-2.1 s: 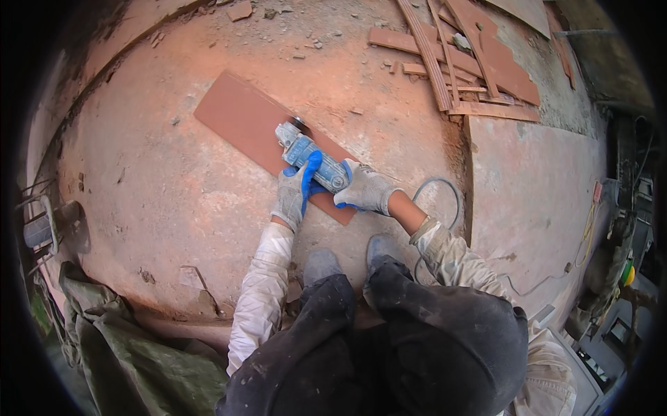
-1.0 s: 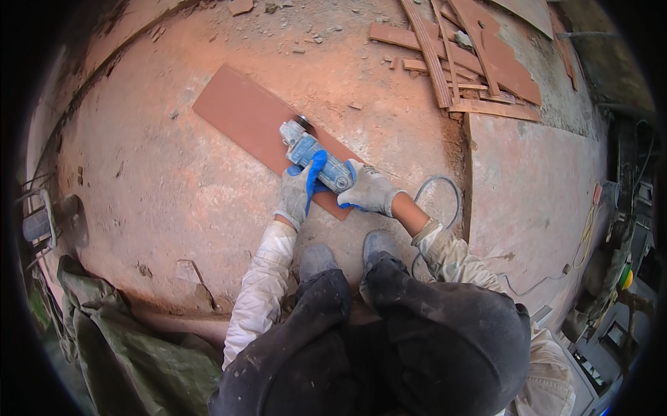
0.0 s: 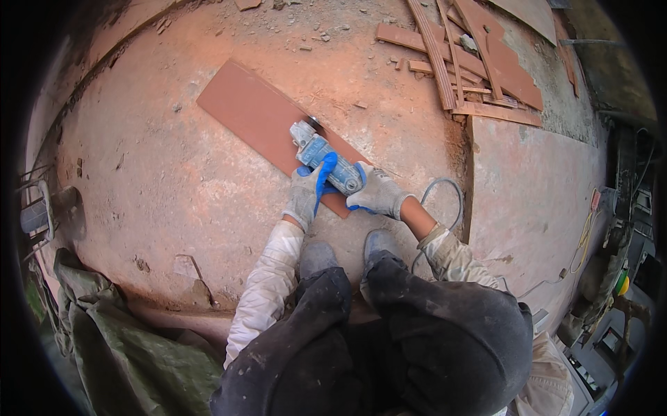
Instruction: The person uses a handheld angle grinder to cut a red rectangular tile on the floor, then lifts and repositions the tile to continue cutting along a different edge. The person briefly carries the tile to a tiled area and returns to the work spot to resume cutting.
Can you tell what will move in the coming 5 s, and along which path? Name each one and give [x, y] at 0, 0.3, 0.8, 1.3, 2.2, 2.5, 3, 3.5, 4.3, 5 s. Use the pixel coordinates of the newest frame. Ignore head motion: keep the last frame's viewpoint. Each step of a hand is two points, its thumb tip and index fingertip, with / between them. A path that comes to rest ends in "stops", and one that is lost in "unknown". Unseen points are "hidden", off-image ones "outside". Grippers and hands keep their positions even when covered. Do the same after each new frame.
blue angle grinder: [325, 158] [327, 159] [325, 162] [329, 164] [334, 168] [331, 165] [334, 166] [336, 169] [342, 174] [346, 177]
left hand: [330, 156]/[331, 160] [332, 157]/[332, 160] [330, 160]/[333, 161] [334, 162]/[336, 163] [340, 166]/[341, 167] [336, 163]/[338, 164] [339, 166]/[340, 166] [342, 167]/[340, 166] [350, 173]/[348, 173] [354, 176]/[351, 177]
right hand: [351, 201]/[356, 176] [352, 201]/[356, 180] [351, 206]/[357, 182] [354, 208]/[360, 183] [358, 210]/[363, 186] [356, 209]/[362, 185] [356, 211]/[361, 185] [358, 213]/[364, 185] [365, 216]/[370, 189] [370, 217]/[371, 193]

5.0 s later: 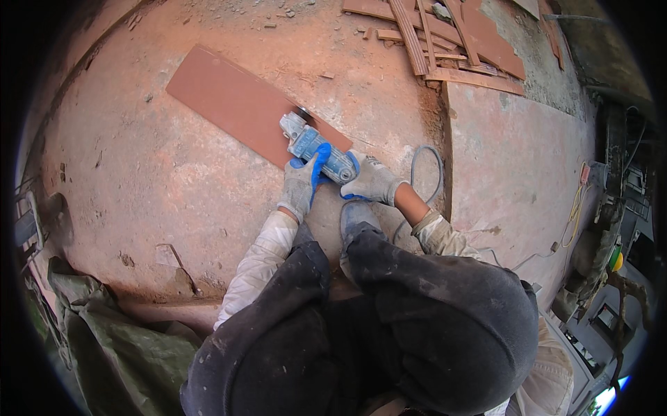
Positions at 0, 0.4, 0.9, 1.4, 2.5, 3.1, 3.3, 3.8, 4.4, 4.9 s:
blue angle grinder: [317, 150] [319, 152] [321, 153] [326, 155] [330, 159] [335, 159] [336, 160] [339, 162] stops
left hand: [324, 147]/[323, 150] [325, 149]/[324, 151] [329, 150]/[327, 151] [335, 155]/[332, 155] [334, 159]/[333, 158] [338, 160]/[339, 160] [336, 159]/[335, 160] [339, 161]/[337, 167] stops
right hand: [344, 189]/[344, 165] [347, 192]/[350, 170] [348, 191]/[349, 169] [353, 194]/[352, 170] [357, 199]/[357, 177] [361, 201]/[361, 178] [362, 203]/[363, 178] stops

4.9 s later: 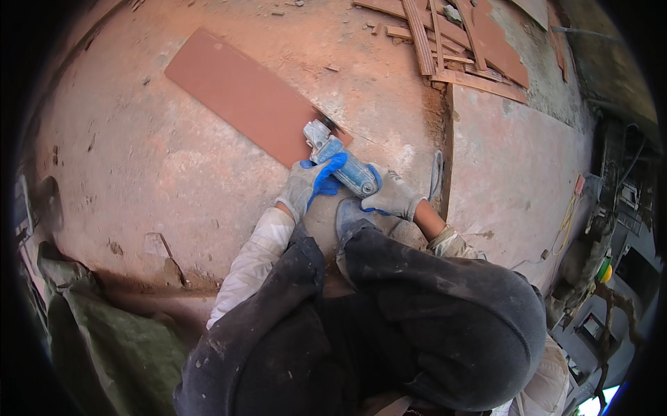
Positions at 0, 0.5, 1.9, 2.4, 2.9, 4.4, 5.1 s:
blue angle grinder: [339, 158] [342, 160] [351, 169] [354, 170] [355, 172] [356, 176] [349, 176]
left hand: [339, 157]/[337, 162] [344, 159]/[338, 168] [350, 169]/[341, 173] [352, 173]/[341, 176] [353, 176]/[342, 180] [356, 176]/[346, 181] [348, 176]/[341, 175]
right hand: [364, 201]/[363, 176] [366, 203]/[365, 179] [373, 212]/[374, 185] [376, 215]/[376, 188] [379, 216]/[381, 187] [380, 218]/[383, 198] [378, 219]/[381, 207]

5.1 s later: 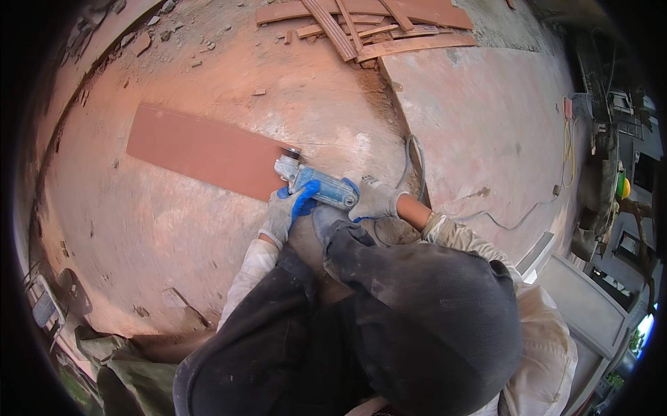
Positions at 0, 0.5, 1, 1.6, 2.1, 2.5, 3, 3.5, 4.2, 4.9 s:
blue angle grinder: [315, 184] [314, 184] [322, 175] [323, 151] [319, 127] [307, 125] [292, 113] [300, 171] [294, 197] [300, 196]
red rectangular tile: [206, 152] [206, 152] [206, 152] [190, 145] [188, 158] [204, 150] [215, 147] [196, 155] stops
left hand: [314, 185]/[310, 185] [314, 183]/[311, 186] [321, 182]/[313, 175] [273, 189]/[244, 150] [203, 182]/[164, 155] [154, 139]/[123, 131] [162, 133]/[132, 127] [259, 178]/[262, 172] [285, 195]/[280, 193] [296, 200]/[282, 196]
right hand: [354, 216]/[357, 202] [353, 216]/[356, 201] [355, 209]/[348, 179] [349, 196]/[349, 167] [336, 183]/[335, 160] [319, 182]/[318, 159] [298, 190]/[308, 156] [326, 218]/[325, 182] [325, 232]/[325, 205] [331, 232]/[330, 204]

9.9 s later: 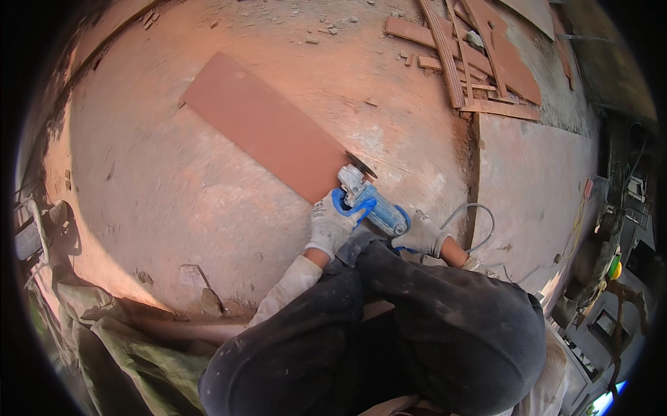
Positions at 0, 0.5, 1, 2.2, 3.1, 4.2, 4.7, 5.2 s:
blue angle grinder: [372, 202] [372, 201] [372, 199] [362, 190] [350, 185] [328, 190] [299, 146] [291, 138]
left hand: [368, 205]/[353, 201] [367, 204]/[350, 198] [368, 204]/[344, 192] [361, 193]/[346, 194] [357, 191]/[337, 181] [326, 189]/[318, 177] [294, 136]/[290, 129] [286, 128]/[288, 124]
right hand: [392, 242]/[389, 216] [391, 241]/[392, 211] [391, 241]/[393, 206] [384, 230]/[381, 205] [377, 225]/[373, 196] [356, 232]/[360, 201] [327, 189]/[335, 165] [320, 180]/[325, 159]

